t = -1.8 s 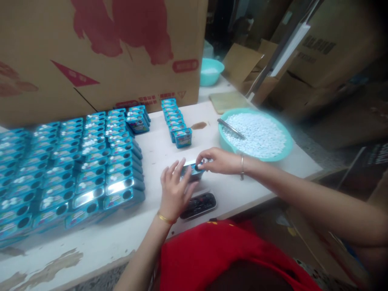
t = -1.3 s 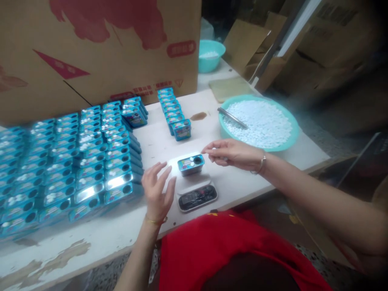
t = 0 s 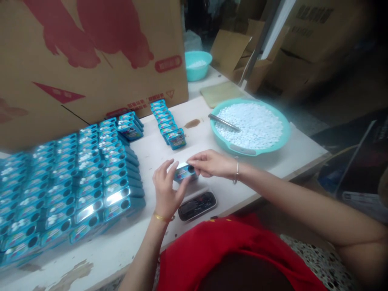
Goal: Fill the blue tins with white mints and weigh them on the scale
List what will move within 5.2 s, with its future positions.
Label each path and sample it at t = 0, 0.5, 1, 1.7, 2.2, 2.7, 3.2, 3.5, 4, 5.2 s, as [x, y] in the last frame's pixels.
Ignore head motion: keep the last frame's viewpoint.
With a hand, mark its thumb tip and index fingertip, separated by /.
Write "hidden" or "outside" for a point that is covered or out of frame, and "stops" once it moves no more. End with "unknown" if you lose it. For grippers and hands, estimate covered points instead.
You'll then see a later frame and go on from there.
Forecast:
blue tin: [186, 172] [187, 169] [176, 140] [178, 144] stops
blue tin: [129, 132] [129, 132] [129, 132] [131, 131] [187, 177] [183, 178] stops
handful of white mints: [223, 178] [223, 179] [223, 179] [231, 184] [231, 191] [242, 199] [219, 176] [195, 165] [211, 181] [228, 191]
left hand: [188, 178]/[180, 164] [192, 176]/[186, 163] [180, 142]/[174, 133] [130, 129]/[130, 129] [188, 174]/[183, 171] [170, 186]/[163, 183] [163, 207]/[161, 206] [165, 201]/[162, 197] [172, 190]/[173, 180] [166, 181]/[166, 177]
right hand: [190, 162]/[189, 168] [189, 159]/[187, 163] [214, 169]/[209, 172] [224, 173]/[218, 177] [224, 181]/[221, 181] [234, 191]/[232, 188] [209, 181]/[210, 180] [185, 173]/[187, 174] [201, 175]/[199, 178] [222, 184]/[219, 185]

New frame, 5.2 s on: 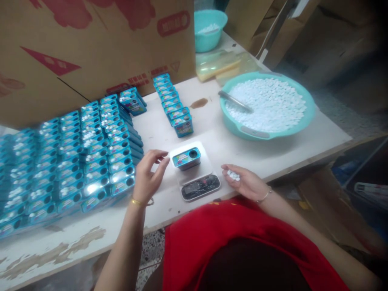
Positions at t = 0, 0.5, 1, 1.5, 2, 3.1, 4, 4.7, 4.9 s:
blue tin: [187, 158] [192, 160] [190, 156] [191, 156] [192, 160] [187, 153] [202, 164] [192, 158] [196, 164]
handful of white mints: [233, 175] [216, 174] [210, 170] [216, 170] [217, 173] [228, 182] [222, 177] [229, 172] [235, 176]
left hand: [168, 160]/[168, 157] [192, 167]/[191, 154] [191, 167]/[198, 162] [193, 167]/[199, 161] [193, 168]/[199, 161] [178, 182]/[179, 175] [196, 170]/[199, 157] [191, 166]/[185, 154] [194, 172]/[190, 159]
right hand: [228, 167]/[224, 168] [210, 162]/[207, 166] [205, 159]/[202, 161] [212, 161]/[207, 163] [212, 167]/[208, 167] [220, 175]/[221, 182] [215, 166]/[213, 171] [224, 161]/[219, 167] [230, 162]/[226, 171]

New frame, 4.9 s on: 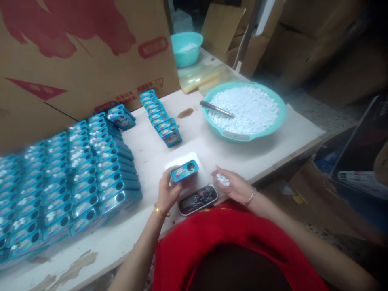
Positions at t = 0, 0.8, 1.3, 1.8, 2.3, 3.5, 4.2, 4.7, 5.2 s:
blue tin: [184, 172] [184, 172] [178, 155] [173, 142] stops
blue tin: [121, 119] [121, 119] [121, 119] [121, 119] hidden [183, 171] stops
handful of white mints: [222, 179] [230, 181] [228, 184] [226, 184] [227, 179] [229, 186] [227, 184] hidden hidden
left hand: [183, 180]/[179, 168] [160, 181]/[156, 169] [179, 160]/[175, 150] [148, 124]/[142, 118] unknown
right hand: [216, 167]/[214, 175] [225, 175]/[221, 176] [222, 174]/[219, 177] [221, 175]/[218, 176] [221, 170]/[218, 174] [223, 178]/[219, 178] [218, 177]/[217, 176] [195, 171]/[196, 173] [183, 165]/[183, 166]

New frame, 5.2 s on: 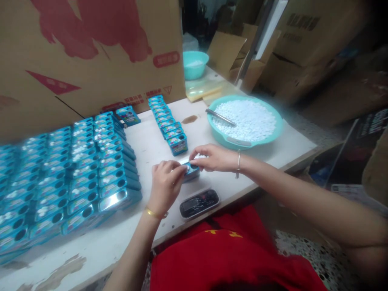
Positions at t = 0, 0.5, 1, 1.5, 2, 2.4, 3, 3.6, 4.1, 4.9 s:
handful of white mints: hidden hidden [223, 155] [233, 184] [233, 182] [234, 180] [234, 178] [222, 163] [231, 183] [223, 166]
left hand: [185, 171]/[188, 169] [175, 173]/[175, 171] [163, 182]/[164, 181] [179, 181]/[180, 169] [186, 176]/[183, 161] [171, 183]/[168, 171] [168, 186]/[166, 177] [165, 189]/[163, 181] [170, 184]/[170, 177] [168, 184]/[167, 178]
right hand: [191, 163]/[190, 163] [187, 163]/[190, 165] [213, 147]/[213, 154] [225, 177]/[223, 178] [194, 159]/[193, 165] [190, 159]/[192, 164] [224, 169]/[221, 169] [211, 155]/[208, 158] [223, 173]/[220, 176] [216, 156]/[214, 163]

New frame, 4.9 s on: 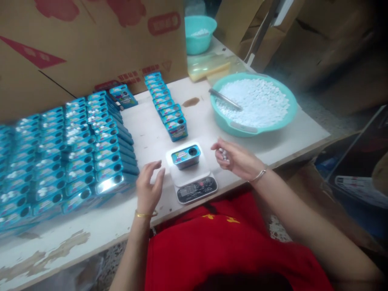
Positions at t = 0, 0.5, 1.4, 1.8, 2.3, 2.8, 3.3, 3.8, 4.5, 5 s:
blue tin: [186, 156] [186, 156] [186, 156] [186, 156] [186, 156] [181, 132] [180, 135] stops
blue tin: [123, 97] [123, 97] [123, 97] [123, 97] [123, 97] [123, 97] [119, 93] [115, 102] [189, 159] [189, 159]
handful of white mints: [223, 154] [230, 172] [232, 170] hidden hidden hidden hidden hidden [232, 170] hidden
left hand: [163, 171]/[163, 165] [165, 169]/[165, 162] [166, 167]/[158, 151] [166, 170]/[160, 156] [180, 170]/[172, 150] [183, 138]/[181, 127] [125, 95]/[119, 81] [124, 103]/[117, 97] [184, 168]/[180, 151] [169, 179]/[171, 177]
right hand: [216, 143]/[214, 150] [222, 158]/[222, 163] [223, 156]/[222, 162] [218, 153]/[218, 158] [211, 143]/[207, 147] [222, 159]/[217, 165] [218, 160]/[213, 167] [218, 158]/[212, 165] [228, 161]/[230, 166] [219, 171]/[215, 168]

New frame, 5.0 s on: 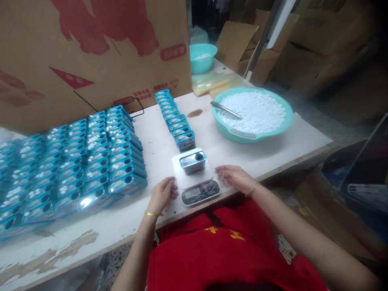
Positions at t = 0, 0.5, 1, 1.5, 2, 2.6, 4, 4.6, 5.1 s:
blue tin: [193, 162] [193, 162] [193, 162] [169, 173] stops
left hand: [174, 181]/[176, 180] [164, 190]/[167, 192] [153, 194]/[153, 189] [155, 197]/[156, 192] [153, 197]/[154, 194] [156, 199]/[157, 193] [155, 201]/[157, 198] stops
right hand: [221, 174]/[217, 171] [207, 184]/[200, 183] [180, 165]/[179, 169] [171, 167]/[167, 167] [247, 131]/[253, 128] [245, 127]/[244, 127] [172, 161]/[172, 160] [185, 166]/[180, 160] [171, 165]/[168, 159]

